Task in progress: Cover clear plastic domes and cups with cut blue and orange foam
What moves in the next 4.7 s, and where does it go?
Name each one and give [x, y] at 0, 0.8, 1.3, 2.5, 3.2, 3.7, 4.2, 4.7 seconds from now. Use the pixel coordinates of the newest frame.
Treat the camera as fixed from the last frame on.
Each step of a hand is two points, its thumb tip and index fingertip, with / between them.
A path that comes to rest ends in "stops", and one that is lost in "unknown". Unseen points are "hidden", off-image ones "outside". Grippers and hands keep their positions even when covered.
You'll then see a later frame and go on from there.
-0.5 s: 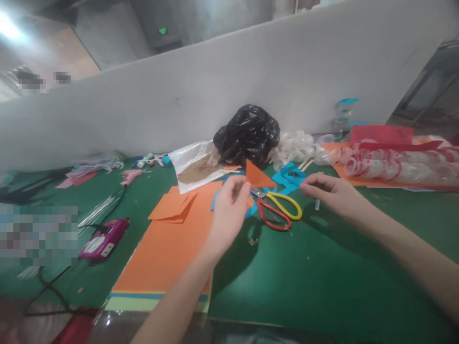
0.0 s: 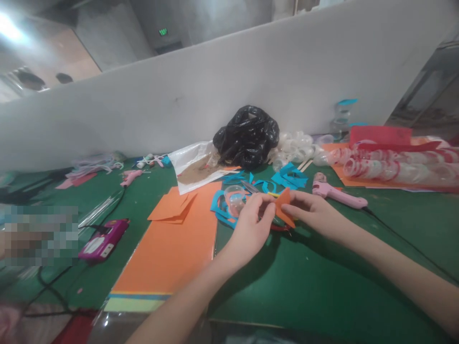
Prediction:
small folded orange foam piece: [285, 206] [277, 202] [268, 201] [237, 185] [239, 178] [241, 174] [245, 174] [246, 174]
scissors with red and yellow handles: [277, 218] [277, 218] [277, 218] hidden hidden [289, 219] [289, 220] [289, 223]
left hand: [273, 205]/[277, 204] [269, 201]/[270, 205] [270, 205]/[273, 202] [240, 188]/[241, 197] [243, 179]/[237, 187] [247, 183]/[244, 187] [252, 185]/[247, 189] [253, 186]/[245, 191]
right hand: [279, 205]/[276, 209] [286, 191]/[280, 209] [271, 211]/[277, 206] unknown

